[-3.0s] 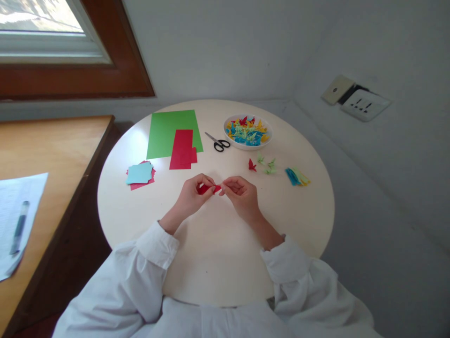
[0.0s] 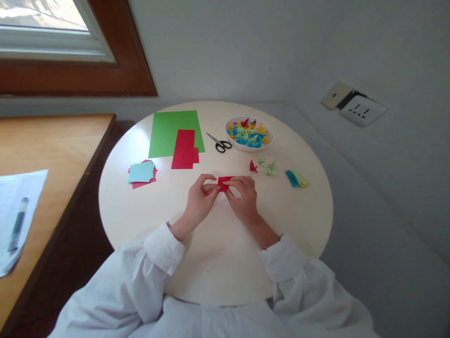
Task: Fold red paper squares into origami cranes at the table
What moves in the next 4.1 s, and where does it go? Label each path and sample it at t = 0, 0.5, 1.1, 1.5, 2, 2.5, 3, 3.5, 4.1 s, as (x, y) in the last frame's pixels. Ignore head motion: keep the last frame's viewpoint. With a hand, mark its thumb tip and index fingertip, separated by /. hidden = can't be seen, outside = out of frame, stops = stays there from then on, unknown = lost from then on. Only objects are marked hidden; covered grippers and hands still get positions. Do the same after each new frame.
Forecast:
right hand: (225, 184)/(222, 186) (225, 186)/(219, 185) (226, 188)/(218, 187) (226, 184)/(230, 182) (225, 187)/(227, 189) (224, 188)/(226, 189) (222, 188)/(225, 189) (223, 187)/(222, 187) (218, 191)/(224, 182)

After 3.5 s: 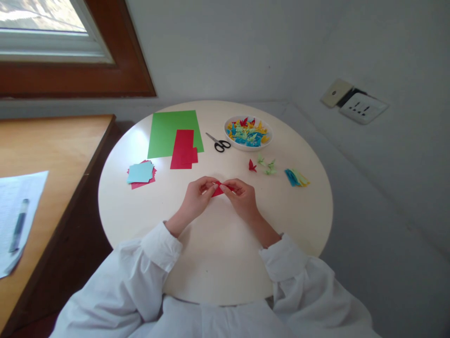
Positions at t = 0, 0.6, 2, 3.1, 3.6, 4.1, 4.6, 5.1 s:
left hand: (218, 186)/(219, 184) (219, 184)/(217, 188) (219, 185)/(217, 189) (222, 189)/(220, 196) (218, 187)/(216, 194) (225, 193)/(222, 182) (219, 185)/(219, 185) (219, 187)/(220, 187)
right hand: (222, 186)/(221, 187) (217, 190)/(222, 182) (216, 191)/(221, 181) (226, 181)/(225, 186) (229, 180)/(228, 177) (228, 181)/(229, 177) (220, 188)/(223, 181) (223, 188)/(224, 185)

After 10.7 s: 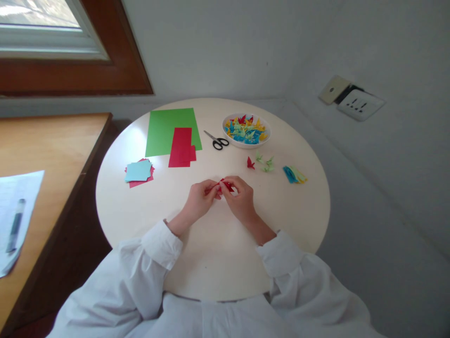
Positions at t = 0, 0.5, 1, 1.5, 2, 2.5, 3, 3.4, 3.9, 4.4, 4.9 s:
red folded origami paper: (224, 186) (219, 182) (214, 187) (211, 186) (209, 186) (210, 187) (210, 187) (210, 187) stops
left hand: (221, 187)/(222, 191) (218, 182)/(216, 188) (217, 185)/(217, 183) (217, 185)/(217, 184) (215, 184)/(214, 185) (214, 182)/(211, 185) (215, 183)/(212, 185) (216, 184)/(213, 185) (216, 183)/(213, 185) (215, 183)/(212, 184) (213, 181)/(210, 183)

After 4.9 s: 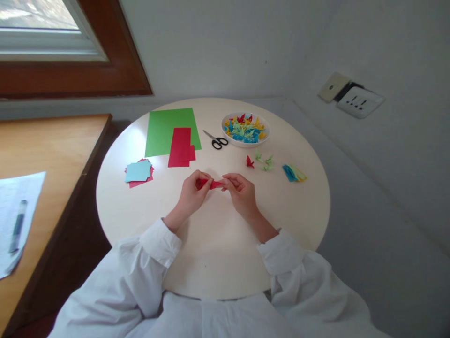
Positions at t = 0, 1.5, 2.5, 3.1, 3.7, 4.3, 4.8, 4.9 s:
red folded origami paper: (212, 184) (212, 186) (214, 184) (220, 181) (219, 181) (219, 178) stops
right hand: (223, 179)/(223, 178) (218, 184)/(220, 180) (216, 185)/(219, 177) (222, 182)/(223, 176) (220, 184)/(218, 182) (221, 184)/(212, 182) (221, 185)/(208, 180) (222, 184)/(208, 180)

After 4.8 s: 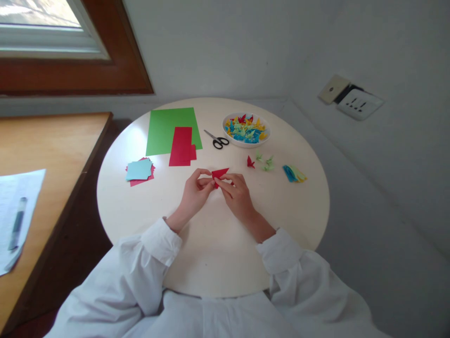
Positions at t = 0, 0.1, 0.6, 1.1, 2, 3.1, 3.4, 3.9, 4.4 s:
red folded origami paper: (219, 176) (219, 175) (220, 180) (224, 184) (227, 185) (226, 188) stops
left hand: (218, 181)/(212, 176) (219, 182)/(211, 175) (218, 187)/(211, 175) (218, 192)/(216, 179) (220, 189)/(224, 184) (220, 185)/(217, 188) (216, 190)/(217, 190) (215, 192)/(212, 193) (215, 191)/(209, 194)
right hand: (222, 184)/(209, 180) (223, 184)/(209, 179) (223, 181)/(224, 169) (221, 184)/(229, 170) (226, 181)/(222, 180) (221, 182)/(223, 185) (221, 184)/(222, 188) stops

